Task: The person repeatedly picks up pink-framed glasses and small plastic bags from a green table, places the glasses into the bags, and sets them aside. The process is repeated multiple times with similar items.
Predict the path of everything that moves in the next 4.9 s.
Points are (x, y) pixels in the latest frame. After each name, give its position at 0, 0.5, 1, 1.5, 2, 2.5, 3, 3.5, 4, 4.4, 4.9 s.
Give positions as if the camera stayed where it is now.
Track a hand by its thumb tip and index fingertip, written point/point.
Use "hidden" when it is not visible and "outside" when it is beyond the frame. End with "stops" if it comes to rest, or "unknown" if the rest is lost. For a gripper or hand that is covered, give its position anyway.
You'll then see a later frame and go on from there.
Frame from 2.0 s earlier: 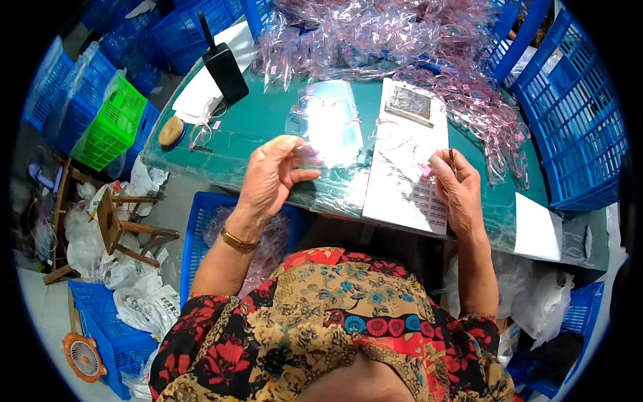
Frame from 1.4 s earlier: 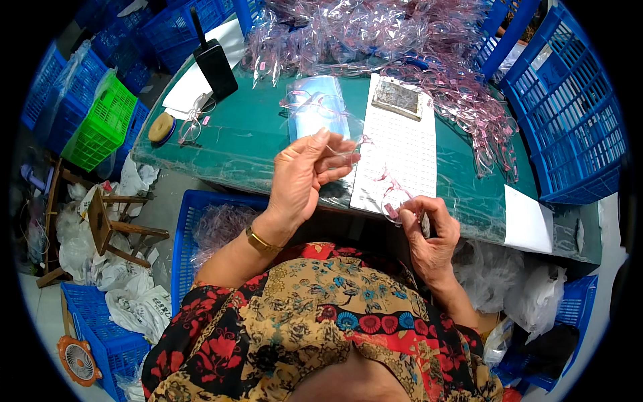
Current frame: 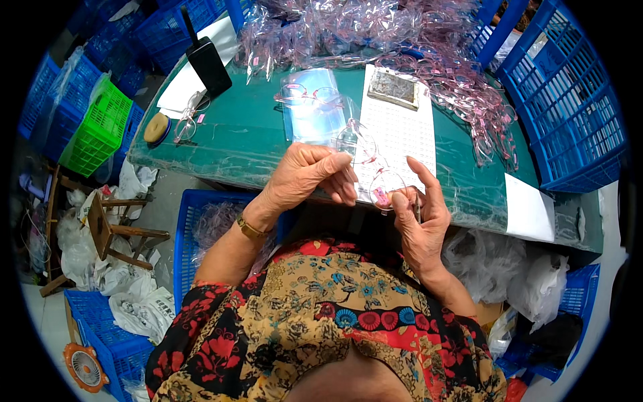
pink-framed glasses: (372, 169) (355, 166) (352, 160) (347, 174) (300, 192) hidden hidden hidden hidden hidden hidden
small clear plastic bag: (347, 143) (348, 158) (353, 168) (351, 187) (306, 199) hidden hidden hidden hidden hidden hidden
pink-framed glasses: hidden hidden hidden hidden hidden hidden hidden (394, 41) (379, 53) (369, 57) (367, 149)
metal tweezers: (417, 207) (402, 207) (403, 207) (396, 211) (363, 227) (406, 155) (423, 127) (429, 124) (432, 112) (430, 115) (411, 112)
left hand: (344, 153)/(349, 181) (333, 124)/(353, 129) (358, 149)/(374, 159) (322, 128)/(337, 121) (273, 124)/(284, 121) (201, 181)/(197, 172) (395, 62)/(386, 54) (388, 43)/(381, 49) (375, 46)/(380, 53) (361, 55)/(354, 65) (355, 137)/(356, 142)
right hand: (394, 197)/(409, 162) (376, 199)/(392, 167) (375, 205)/(400, 157) (382, 202)/(373, 169) (341, 232)/(331, 193) (390, 159)/(379, 146) (410, 120)/(407, 127) (416, 117)/(412, 122) (432, 106)/(422, 125) (421, 111)/(427, 121) (401, 111)/(415, 113)

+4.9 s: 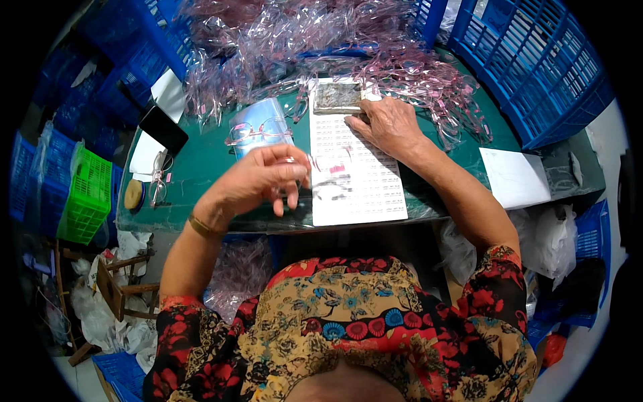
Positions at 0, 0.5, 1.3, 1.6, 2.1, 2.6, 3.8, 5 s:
pink-framed glasses: (320, 173) (317, 201) (317, 197) (316, 198) (320, 192) (316, 190) (326, 161) (342, 183)
small clear plastic bag: hidden hidden hidden hidden hidden hidden (259, 160) (278, 182)
metal tweezers: (364, 116) (349, 182) (341, 194) (340, 193) (342, 189) (363, 176) (379, 158) (396, 188)
left hand: (303, 165)/(308, 168) (299, 178)/(321, 190) (300, 178)/(323, 188) (300, 181)/(321, 188) (300, 204)/(319, 189) (299, 197)/(314, 187) (241, 157)/(243, 180) (241, 161)/(262, 164)
right hand: (352, 118)/(368, 116) (317, 188)/(337, 195) (316, 202)/(338, 193) (316, 201)/(341, 193) (319, 195)/(343, 186) (340, 183)/(336, 179) (356, 160)/(356, 160) (371, 188)/(373, 187)

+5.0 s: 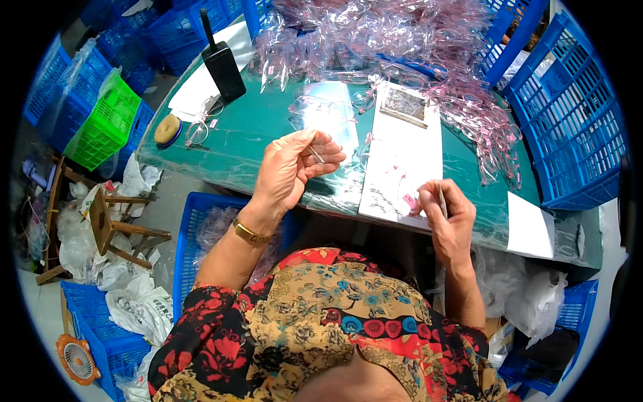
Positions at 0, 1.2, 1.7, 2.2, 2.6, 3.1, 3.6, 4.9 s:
pink-framed glasses: (396, 181) (383, 175) (361, 186) (378, 190) (342, 195) (228, 219) hidden hidden
small clear plastic bag: (337, 161) (361, 161) (359, 183) (381, 202) (347, 206) (238, 229) hidden hidden
pink-framed glasses: (365, 97) (365, 97) (365, 97) (365, 97) (365, 97) (365, 97) (365, 97) (347, 176)
metal tweezers: (442, 201) (424, 216) (408, 237) (411, 225) (388, 230) (392, 235) (421, 123) (380, 167)
left hand: (307, 129)/(325, 139) (368, 174)/(376, 196) (356, 144)/(373, 150) (382, 182)/(392, 176) (312, 134)/(329, 147) (214, 162)/(221, 169) (274, 135)/(270, 143) (351, 158)/(353, 175)
right hand: (421, 194)/(421, 193) (404, 204)/(414, 178) (379, 232)/(402, 190) (389, 217)/(400, 178) (370, 227)/(362, 195) (374, 239)/(366, 209) (410, 122)/(418, 130) (352, 171)/(371, 176)

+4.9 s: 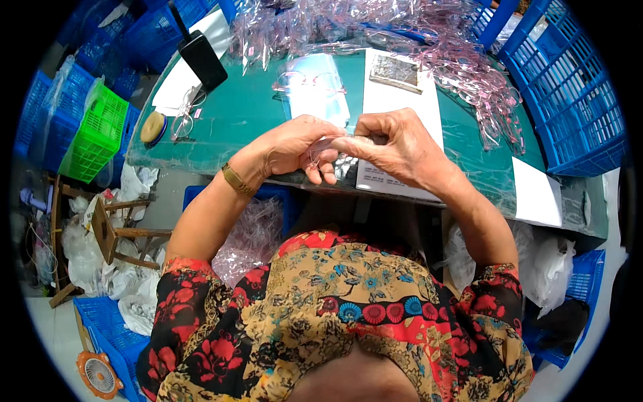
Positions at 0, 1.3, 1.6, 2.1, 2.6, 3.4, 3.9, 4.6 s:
pink-framed glasses: (340, 151) (348, 146) (349, 146) (348, 145) (345, 140) (342, 147) (369, 129) (364, 115)
metal tweezers: (374, 138) (374, 149) (373, 149) (374, 149) (409, 125) (394, 131) (413, 123) (413, 128)
left hand: (342, 131)/(347, 149) (343, 126)/(349, 145) (345, 123)/(349, 145) (342, 125)/(348, 144) (339, 117)/(352, 145) (321, 156)/(344, 134) (282, 94)/(274, 118) (278, 93)/(274, 115)
right hand: (343, 145)/(365, 148) (341, 155)/(364, 154) (341, 156)/(366, 151) (340, 155)/(369, 152) (380, 128)/(395, 110) (375, 137)/(370, 142) (394, 124)/(390, 125) (393, 130)/(393, 123)

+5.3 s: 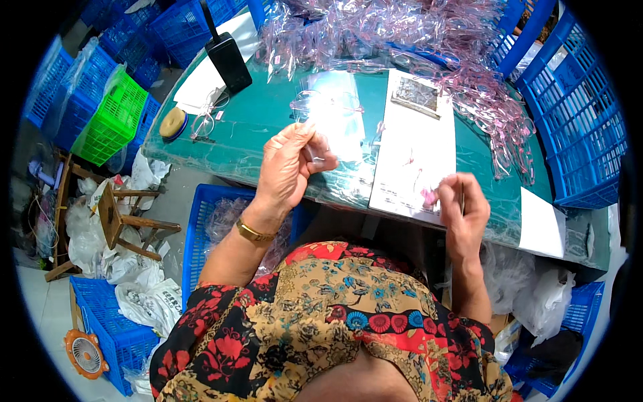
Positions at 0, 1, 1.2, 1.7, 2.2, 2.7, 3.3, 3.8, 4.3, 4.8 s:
pink-framed glasses: (410, 179) (390, 177) (390, 174) (376, 182) (369, 182) (348, 193) hidden hidden hidden hidden
small clear plastic bag: (337, 159) (368, 158) (376, 162) (375, 184) (374, 195) (354, 202) hidden hidden hidden hidden
pink-framed glasses: hidden hidden hidden hidden hidden hidden hidden hidden (425, 62) (394, 191)
metal tweezers: (461, 198) (435, 218) (435, 216) (426, 233) (426, 225) (401, 225) (444, 172) (445, 136) (458, 116) (471, 134)
left hand: (304, 121)/(314, 137) (377, 169)/(384, 195) (381, 177)/(385, 195) (381, 156)/(396, 163) (358, 147)/(366, 126) (307, 119)/(334, 129) (202, 211)/(186, 194) (438, 71)/(423, 68) (434, 51)/(428, 60) (383, 175)/(380, 187)
right hand: (439, 189)/(441, 189) (416, 205)/(425, 184) (414, 205)/(425, 179) (390, 227)/(421, 190) (406, 216)/(400, 186) (383, 219)/(372, 193) (423, 172)/(414, 160) (433, 130)/(431, 143) (457, 114)/(449, 133) (462, 128)/(468, 137)

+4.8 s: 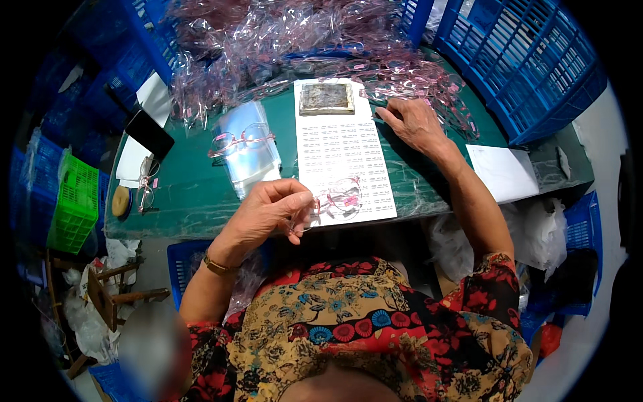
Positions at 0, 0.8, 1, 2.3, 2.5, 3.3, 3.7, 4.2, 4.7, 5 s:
pink-framed glasses: (323, 203) (323, 197) (321, 196) (319, 187) (317, 190) (322, 194) (321, 193) (321, 188) (312, 190) (321, 168)
metal tweezers: (394, 114) (394, 119) (394, 119) (358, 166) (350, 176) (346, 189) (347, 189) (376, 152) (360, 160) (370, 149)
left hand: (307, 193)/(309, 204) (299, 183)/(308, 201) (297, 182)/(308, 198) (290, 174)/(310, 186) (291, 176)/(313, 185) (296, 177)/(316, 184) (302, 184)/(317, 184) (299, 197)/(310, 190) (299, 192)/(301, 186) (222, 157)/(224, 173)
right hand: (382, 111)/(392, 117) (381, 118)/(394, 124) (382, 118)/(395, 123) (361, 127)/(376, 141) (324, 181)/(338, 184) (323, 196)/(344, 191) (323, 196)/(345, 192) (351, 156)/(361, 149) (340, 170)/(339, 175) (352, 156)/(350, 161)

